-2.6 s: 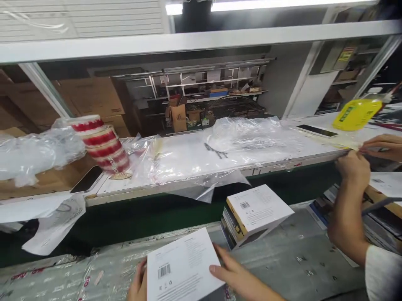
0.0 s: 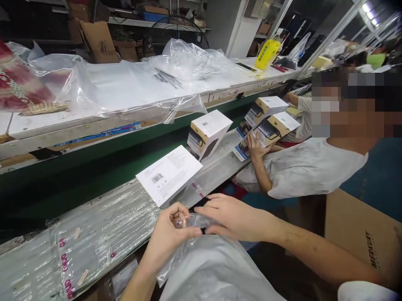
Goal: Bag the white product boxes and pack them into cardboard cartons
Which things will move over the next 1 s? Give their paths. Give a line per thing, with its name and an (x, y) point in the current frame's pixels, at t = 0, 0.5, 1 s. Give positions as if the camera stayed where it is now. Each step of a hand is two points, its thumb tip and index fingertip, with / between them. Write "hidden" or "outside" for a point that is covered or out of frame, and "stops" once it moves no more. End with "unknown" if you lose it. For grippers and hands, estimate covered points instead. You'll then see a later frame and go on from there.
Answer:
clear plastic bag: (188, 242) (191, 240) (209, 222)
left hand: (202, 231)/(186, 223) (156, 218)/(149, 231) (183, 232)/(186, 248)
right hand: (208, 226)/(194, 216) (211, 217)/(205, 225) (239, 192)/(225, 198)

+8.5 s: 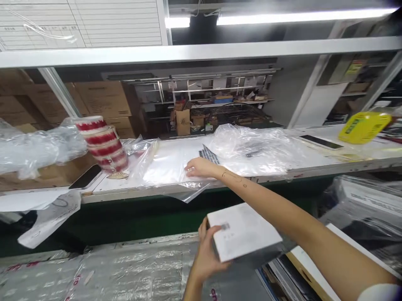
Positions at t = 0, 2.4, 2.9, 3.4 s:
white product box: (246, 237) (198, 266) stops
clear plastic bag: (192, 166) (189, 230) outside outside
right hand: (187, 172)/(186, 171) (175, 155)/(169, 153) outside outside

